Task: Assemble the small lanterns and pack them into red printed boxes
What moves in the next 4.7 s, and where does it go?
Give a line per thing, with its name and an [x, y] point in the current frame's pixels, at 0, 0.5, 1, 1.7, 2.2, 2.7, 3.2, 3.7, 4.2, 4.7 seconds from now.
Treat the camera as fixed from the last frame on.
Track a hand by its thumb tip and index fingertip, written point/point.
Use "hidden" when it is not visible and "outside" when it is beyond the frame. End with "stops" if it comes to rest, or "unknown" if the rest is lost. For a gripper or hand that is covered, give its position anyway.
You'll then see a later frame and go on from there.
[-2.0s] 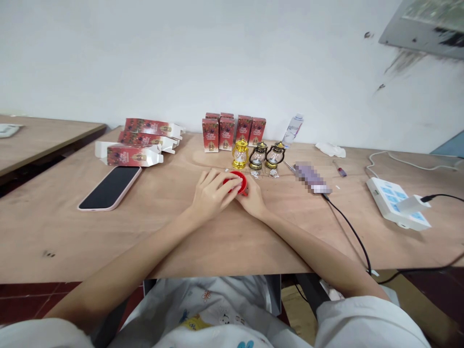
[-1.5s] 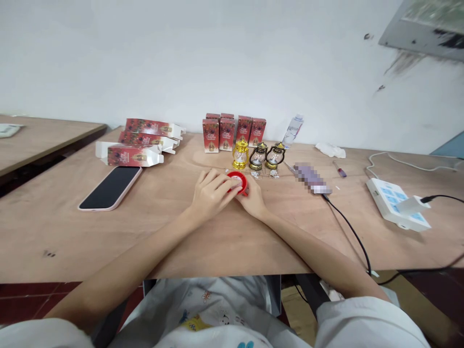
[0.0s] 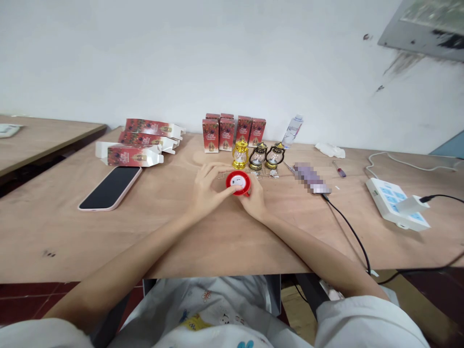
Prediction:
red mini lantern: [239, 184] [238, 183] [239, 184] [241, 187] [240, 185] [248, 169] stops
left hand: [240, 186]/[235, 173] [241, 187]/[235, 174] [240, 187]/[234, 185] [240, 189]/[234, 188] [238, 185]/[233, 185] [219, 174]/[222, 173] [223, 169]/[227, 167] [225, 170]/[226, 170] [223, 170]/[227, 170] [224, 174]/[223, 170]
right hand: [235, 188]/[237, 179] [236, 187]/[238, 179] [237, 187]/[239, 179] [237, 187]/[239, 179] [239, 187]/[240, 179] [243, 178]/[251, 172] stops

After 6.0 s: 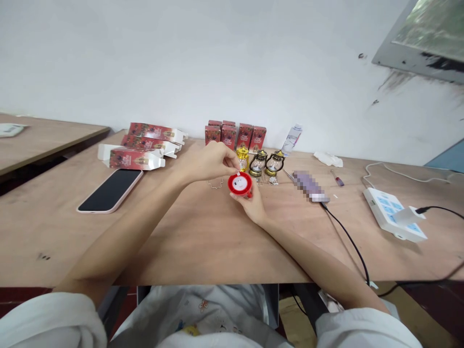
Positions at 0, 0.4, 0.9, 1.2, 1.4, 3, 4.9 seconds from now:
red mini lantern: [241, 185] [243, 185] [245, 185] [247, 185] [247, 184] [253, 183] [253, 180]
left hand: [237, 174]/[238, 175] [237, 178]/[241, 180] [238, 176]/[240, 179] [242, 176]/[241, 179] [241, 175]/[240, 179] [251, 177]/[251, 179] unknown
right hand: [231, 193]/[240, 178] [232, 193]/[242, 176] [232, 192]/[243, 175] [232, 191]/[242, 176] [232, 192]/[243, 175] [239, 188]/[248, 177] [239, 189]/[248, 182]

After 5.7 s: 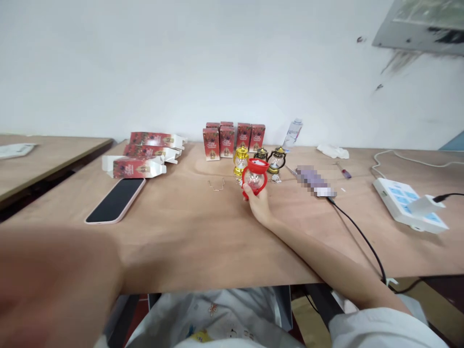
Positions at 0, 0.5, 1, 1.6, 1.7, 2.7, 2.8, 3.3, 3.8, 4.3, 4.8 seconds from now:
red mini lantern: [254, 178] [241, 178] [242, 180] [248, 192] [245, 192] [233, 195] [233, 195] [233, 196] stops
right hand: [244, 184]/[247, 184] [241, 187]/[248, 184] [252, 181]/[257, 181] [239, 189]/[247, 178] [234, 194]/[243, 181] [230, 200]/[234, 189] [230, 200]/[234, 189] [232, 200]/[233, 189] stops

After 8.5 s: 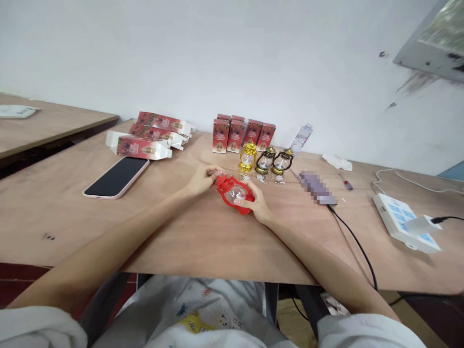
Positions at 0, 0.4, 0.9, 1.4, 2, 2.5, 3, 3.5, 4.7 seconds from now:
red mini lantern: [235, 193] [234, 195] [234, 191] [247, 181] stops
thin wire lantern handle: [219, 171] [218, 171] [216, 161] hidden hidden hidden hidden hidden hidden
red printed box with white flaps: [138, 147] [138, 147] [138, 147] [138, 147] [140, 146] [205, 167] [214, 172] [218, 172] [211, 182]
left hand: [227, 173]/[225, 178] [223, 173]/[224, 177] [213, 159]/[217, 162] [225, 185]/[237, 179] [169, 154]/[166, 140] [210, 182]/[205, 168] [220, 194]/[218, 187] [220, 195]/[224, 176] [219, 201]/[219, 194]
right hand: [234, 202]/[237, 188] [234, 203]/[234, 188] [232, 196]/[236, 185] [238, 189]/[252, 176] [251, 193]/[259, 172] [227, 210]/[215, 197] [230, 205]/[225, 195] [227, 204]/[231, 207] [238, 198]/[239, 179]

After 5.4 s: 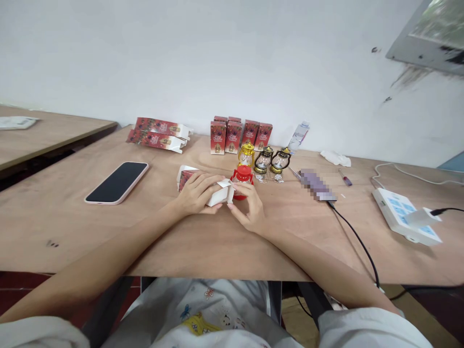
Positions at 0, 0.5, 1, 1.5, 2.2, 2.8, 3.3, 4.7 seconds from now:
red printed box with white flaps: [205, 185] [202, 181] [211, 175] [208, 176] [206, 178] [208, 175] [210, 173] [220, 180]
left hand: [222, 204]/[226, 188] [221, 196]/[221, 183] [220, 196]/[213, 187] [224, 197]/[222, 184] [223, 201]/[227, 174] [226, 193]/[224, 169] [220, 189]/[222, 167] [209, 193]/[221, 181]
right hand: [231, 205]/[233, 187] [236, 201]/[224, 196] [230, 206]/[220, 196] [229, 206]/[220, 203] [227, 209]/[218, 204] [226, 209]/[220, 208] [226, 209]/[219, 204] [240, 199]/[231, 198]

